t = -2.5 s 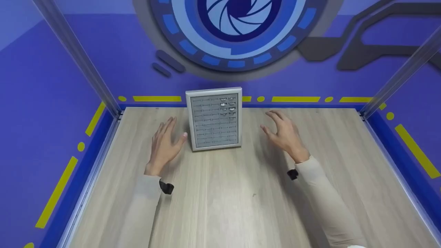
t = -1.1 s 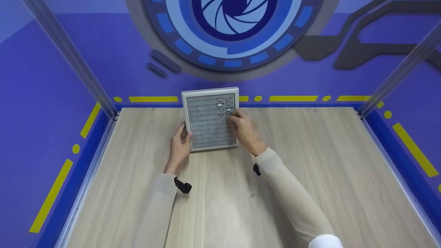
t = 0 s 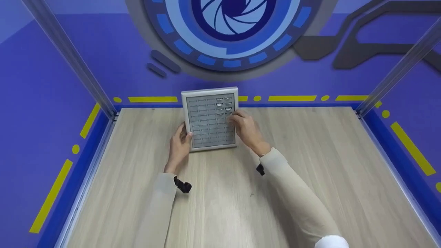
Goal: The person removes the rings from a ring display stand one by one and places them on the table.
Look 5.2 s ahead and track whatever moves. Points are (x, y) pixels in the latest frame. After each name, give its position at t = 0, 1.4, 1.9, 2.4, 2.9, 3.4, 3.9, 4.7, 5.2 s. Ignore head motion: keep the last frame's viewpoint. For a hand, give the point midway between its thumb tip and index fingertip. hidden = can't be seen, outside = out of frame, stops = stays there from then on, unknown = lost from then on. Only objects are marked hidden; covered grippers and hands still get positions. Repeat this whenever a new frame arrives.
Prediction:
thin metal ring: (229, 120) (247, 135) (248, 142) stops
left hand: (191, 130) (192, 141) stops
right hand: (233, 122) (250, 139) (252, 145) (252, 146) (252, 146) (251, 137) (240, 123) (230, 116) (231, 117)

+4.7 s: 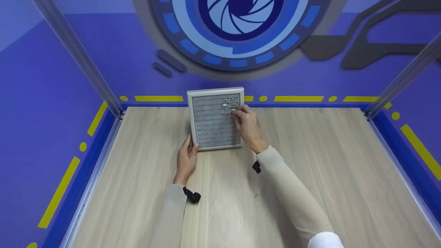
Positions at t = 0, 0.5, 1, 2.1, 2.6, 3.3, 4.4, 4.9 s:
dark metal ring: (233, 113) (232, 113) (233, 114) (244, 119) (255, 124) (263, 136) (260, 143) (261, 144)
right hand: (235, 116) (236, 117) (236, 119) (248, 122) (258, 129) (266, 139) (263, 146) (263, 147)

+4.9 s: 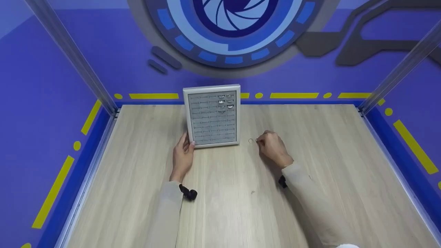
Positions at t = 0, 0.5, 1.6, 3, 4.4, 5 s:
shiny silver ring: (230, 106) (230, 106) (230, 106) (230, 106) (242, 113) (252, 118)
right hand: (259, 143) (259, 141) (235, 111) (234, 109) (246, 117) (256, 122)

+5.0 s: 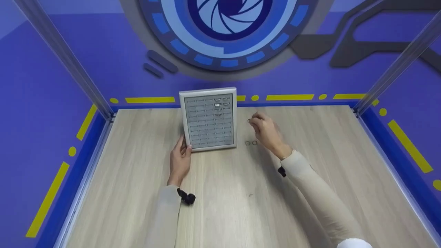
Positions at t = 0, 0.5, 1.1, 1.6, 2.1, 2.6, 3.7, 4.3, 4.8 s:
shiny silver ring: (249, 121) (256, 126) (259, 132) (261, 135) (260, 139) stops
right hand: (252, 124) (260, 130) (263, 137) (265, 140) (264, 143) (264, 144) (262, 137) (254, 123) (241, 114)

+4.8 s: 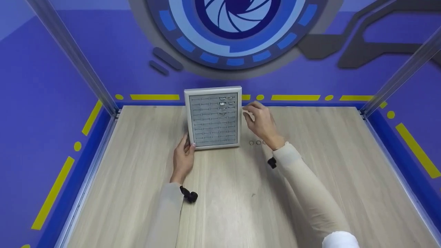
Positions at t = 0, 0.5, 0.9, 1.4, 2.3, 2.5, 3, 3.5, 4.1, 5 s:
silver band ring: (232, 103) (232, 103) (232, 103) (231, 104) (231, 103) (231, 102) (232, 105) (236, 109) (242, 118) (248, 133)
right hand: (246, 114) (239, 110) (234, 106) (234, 105) (235, 106) (235, 106) (235, 107) (238, 112) (244, 121) (252, 138)

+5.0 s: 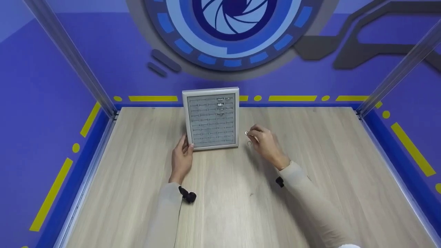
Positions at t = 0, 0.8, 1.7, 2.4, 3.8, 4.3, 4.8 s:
silver band ring: (246, 133) (248, 145) stops
right hand: (250, 138) (252, 150) (253, 151) (253, 151) (239, 113) (232, 101) (232, 101)

